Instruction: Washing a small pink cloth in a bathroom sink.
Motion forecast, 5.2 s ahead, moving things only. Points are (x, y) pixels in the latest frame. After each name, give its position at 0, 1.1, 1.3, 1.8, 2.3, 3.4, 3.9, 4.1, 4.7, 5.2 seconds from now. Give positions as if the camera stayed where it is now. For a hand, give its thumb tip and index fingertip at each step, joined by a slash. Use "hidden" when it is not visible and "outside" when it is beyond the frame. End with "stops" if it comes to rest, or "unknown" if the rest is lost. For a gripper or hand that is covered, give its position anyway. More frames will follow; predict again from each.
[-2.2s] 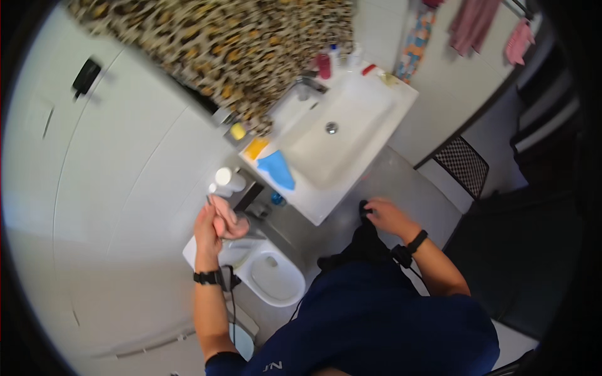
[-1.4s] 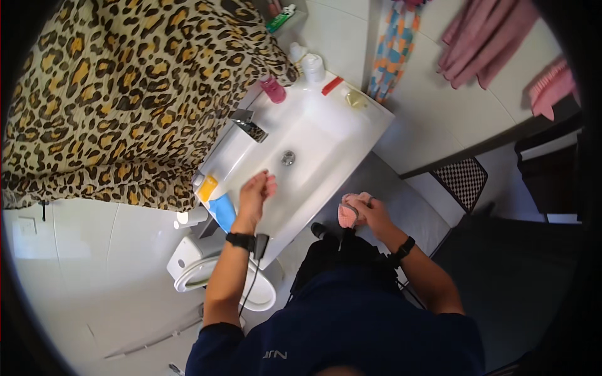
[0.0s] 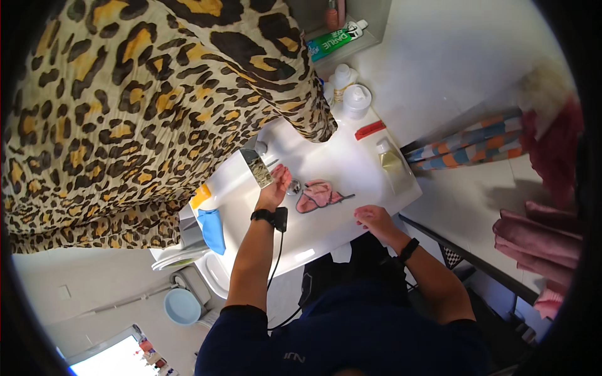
small pink cloth with gray trim: (319, 196) (319, 196) (319, 196) (319, 196) (319, 196) (281, 166) (285, 174) (281, 174) (272, 164) (272, 171)
left hand: (282, 171)/(280, 167) (248, 185)/(249, 174) (247, 174)/(248, 156) (265, 202)/(280, 184) (266, 211)/(270, 203) (277, 167)/(286, 163) (288, 169)/(290, 175) (286, 166)/(289, 175) (269, 197)/(269, 195) (278, 183)/(281, 180)
right hand: (357, 215)/(356, 214) (265, 183)/(267, 180) (271, 185)/(272, 180) (278, 168)/(276, 166) (294, 192)/(294, 189) (284, 179)/(284, 167) (301, 179)/(295, 161) (289, 179)/(293, 174) (265, 183)/(267, 173) (275, 171)/(273, 178)

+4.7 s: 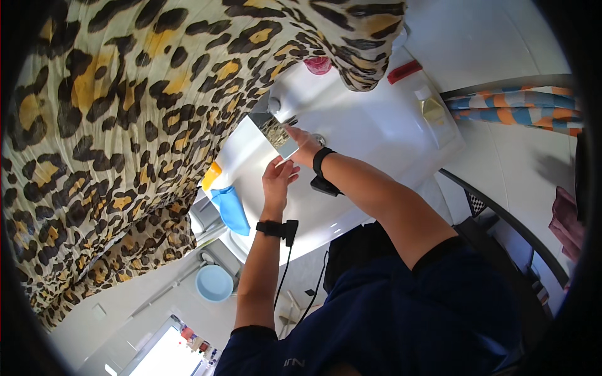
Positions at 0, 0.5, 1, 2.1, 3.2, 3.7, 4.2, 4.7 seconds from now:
small pink cloth with gray trim: (291, 124) (292, 133) (313, 131) hidden (389, 132) (356, 142) (350, 151) (356, 150)
bottle of pink liquid soap: (318, 65) (318, 65) hidden hidden (359, 138) (338, 197) (330, 200) (345, 189)
left hand: (290, 162)/(290, 158) (298, 143)/(301, 139) (307, 142)/(304, 141) (292, 121)/(283, 109) (362, 149)/(352, 141) (305, 192)/(333, 205) (289, 198)/(323, 215) (322, 202)/(331, 199)
right hand: (282, 145)/(282, 133) (293, 130)/(291, 138) (317, 117)/(311, 135) (312, 143)/(317, 148) (384, 114)/(380, 129) (346, 124)/(344, 142) (333, 130)/(329, 145) (333, 132)/(328, 140)

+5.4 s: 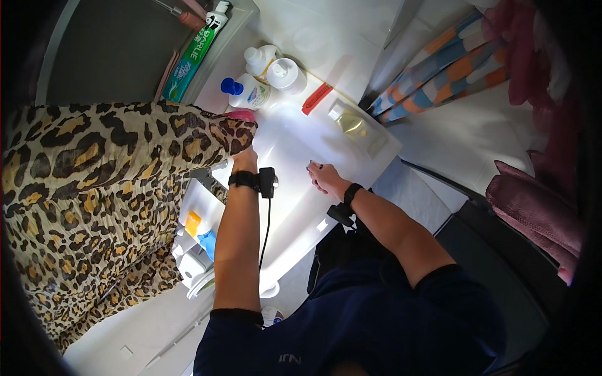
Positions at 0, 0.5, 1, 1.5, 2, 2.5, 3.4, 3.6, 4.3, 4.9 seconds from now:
small pink cloth with gray trim: (315, 175) (310, 176) (291, 195) (296, 196) (270, 212) (285, 197) (278, 205) (277, 207) (265, 205) (278, 200)
left hand: (239, 127)/(231, 123) (267, 139)/(253, 133) (289, 233)/(287, 226) (284, 240)/(284, 236) (285, 204)/(284, 192) (295, 187)/(291, 182) (279, 197)/(281, 187) (275, 193)/(284, 188) (280, 187)/(280, 194) (289, 205)/(279, 192)
right hand: (309, 166)/(312, 177) (308, 166)/(307, 170) (294, 175)/(296, 185) (297, 180)/(300, 184) (286, 194)/(281, 195) (295, 170)/(281, 183) (284, 190)/(285, 197) (279, 190)/(282, 197) (276, 196)/(270, 203) (285, 177)/(287, 185)

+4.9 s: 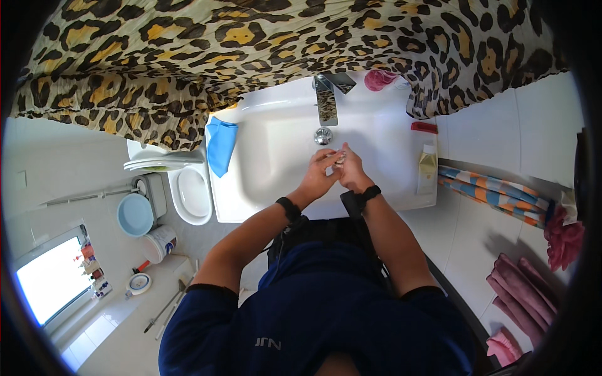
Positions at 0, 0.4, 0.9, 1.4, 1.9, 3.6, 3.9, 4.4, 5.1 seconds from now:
small pink cloth with gray trim: (340, 159) (336, 155) (355, 157) (330, 135) (330, 135) (338, 135) (330, 129) (295, 127) (331, 128)
left hand: (339, 170)/(341, 153) (335, 173)/(340, 168) (324, 166)/(330, 161) (336, 87)/(341, 92) (315, 102)/(320, 104) (342, 118)/(334, 117) (333, 126)/(331, 125) (298, 130)/(301, 125) (341, 130)/(342, 125)
right hand: (342, 146)/(339, 152) (340, 148)/(338, 144) (357, 137)/(355, 146) (346, 137)/(341, 136) (335, 118)/(328, 119) (359, 143)/(358, 141) (342, 130)/(341, 129) (301, 119)/(306, 112) (341, 111)/(331, 121)

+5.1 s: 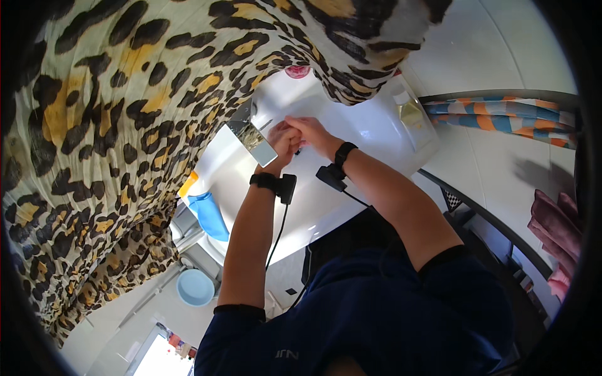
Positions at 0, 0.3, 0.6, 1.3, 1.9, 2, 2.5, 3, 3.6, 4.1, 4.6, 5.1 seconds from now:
small pink cloth with gray trim: (290, 139) (289, 134) (289, 134) (289, 134) (282, 131) (286, 136) (287, 140) (282, 141) (282, 141) (288, 130) (290, 140) (311, 125)
left hand: (299, 136)/(296, 131) (275, 153)/(276, 143) (286, 136)/(287, 126) (272, 171)/(270, 165) (238, 144)/(237, 132) (239, 139)/(238, 121) (264, 182)/(283, 163) (264, 148)/(251, 117) (243, 122)/(239, 108) (243, 147)/(244, 146) (294, 129)/(287, 132) (316, 143)/(312, 117)
right hand: (287, 117)/(285, 132) (254, 152)/(260, 148) (267, 133)/(273, 130) (254, 156)/(254, 148) (276, 141)/(278, 136) (283, 131)/(285, 131) (281, 127)/(280, 127) (252, 142)/(248, 129) (256, 147)/(257, 144) (280, 149)/(273, 138) (339, 145)/(334, 128) (351, 152)/(351, 148)

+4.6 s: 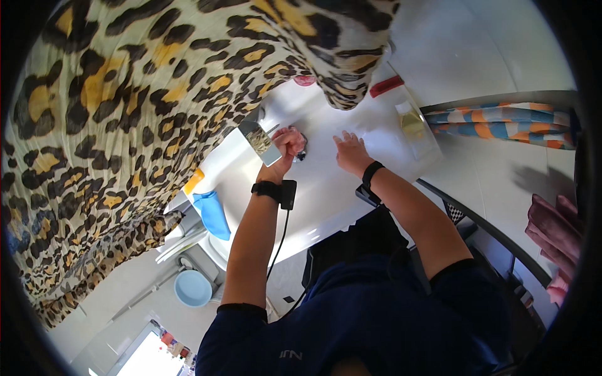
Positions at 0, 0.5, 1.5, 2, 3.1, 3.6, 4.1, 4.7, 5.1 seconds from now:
small pink cloth with gray trim: (293, 141) (314, 131) (277, 190) (266, 171) (305, 151) (294, 146) (316, 144) (304, 148) (265, 163)
left hand: (298, 135)/(292, 137) (320, 150)/(317, 125) (305, 184)/(302, 175) (282, 219)/(282, 210) (302, 137)/(304, 132) (292, 129)/(294, 134) (303, 135)/(310, 134) (286, 141)/(291, 142) (248, 144)/(254, 138)
right hand: (342, 153)/(338, 136) (353, 160)/(354, 157) (301, 143)/(295, 160) (287, 143)/(286, 144) (310, 140)/(309, 138) (315, 148)/(314, 148) (316, 132)/(314, 137) (314, 130)/(310, 136) (273, 146)/(277, 153)

